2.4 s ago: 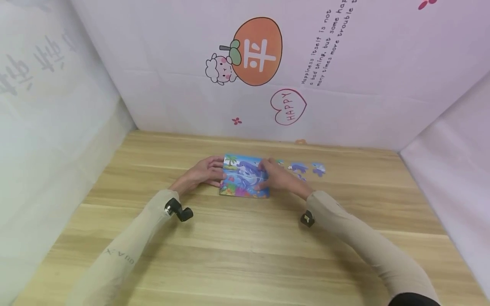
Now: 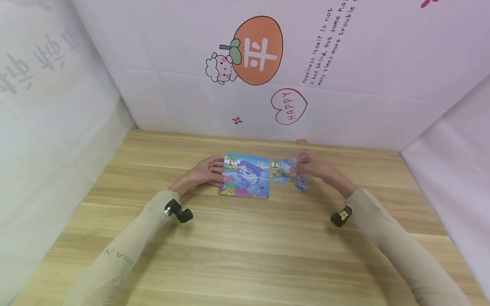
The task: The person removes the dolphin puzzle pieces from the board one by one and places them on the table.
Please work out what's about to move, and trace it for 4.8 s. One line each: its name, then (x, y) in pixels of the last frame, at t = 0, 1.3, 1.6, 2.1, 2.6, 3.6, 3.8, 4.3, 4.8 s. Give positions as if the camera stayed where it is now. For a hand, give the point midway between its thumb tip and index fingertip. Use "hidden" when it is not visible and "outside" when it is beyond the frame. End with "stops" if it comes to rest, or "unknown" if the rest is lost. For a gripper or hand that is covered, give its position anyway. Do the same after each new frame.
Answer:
blue and purple puzzle piece: (292, 173) (322, 184) stops
right hand: (298, 163) (332, 183) (331, 183) (330, 181) (305, 173) (234, 185) stops

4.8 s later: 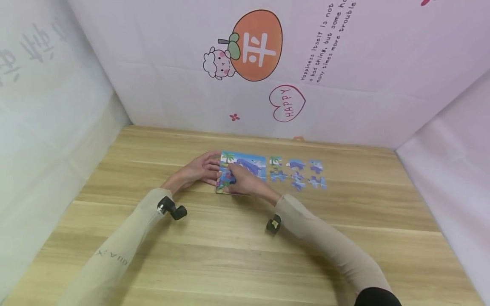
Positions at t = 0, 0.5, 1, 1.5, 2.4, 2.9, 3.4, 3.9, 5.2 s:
green seaweed puzzle piece: (224, 184) (226, 181) (235, 182) (260, 178) (279, 194) stops
right hand: (229, 183) (234, 179) (240, 174) (266, 173) (287, 193) (285, 194) (285, 192) (272, 186) (239, 188)

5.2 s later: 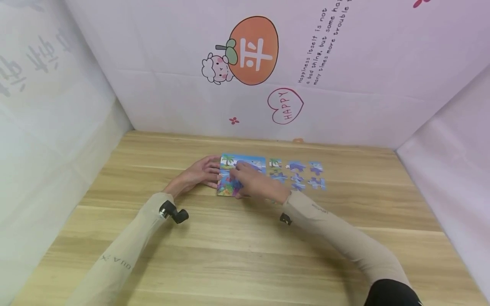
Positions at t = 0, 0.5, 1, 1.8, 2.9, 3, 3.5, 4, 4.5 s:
pink coral puzzle piece: (239, 190) (240, 190) (241, 189) (241, 189) (271, 191) (278, 190) (300, 196) stops
right hand: (238, 190) (241, 189) (241, 189) (244, 190) (274, 184) (280, 183) (301, 191) (303, 194) (309, 193)

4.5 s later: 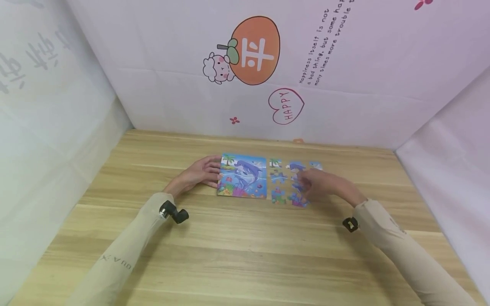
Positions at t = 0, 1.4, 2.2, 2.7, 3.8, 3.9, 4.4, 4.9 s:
blue corner puzzle piece: (258, 190) (258, 190) (258, 191) (257, 187) (291, 183) (295, 184) (315, 190) (320, 195)
right hand: (309, 194) (261, 182) (259, 185) (260, 184) (295, 175) (300, 175) (319, 180) (326, 185)

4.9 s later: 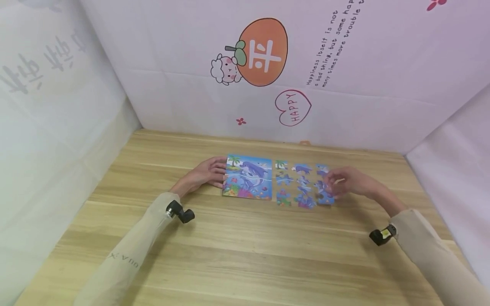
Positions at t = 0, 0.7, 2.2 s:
right hand: (332, 188) (333, 198) (330, 182)

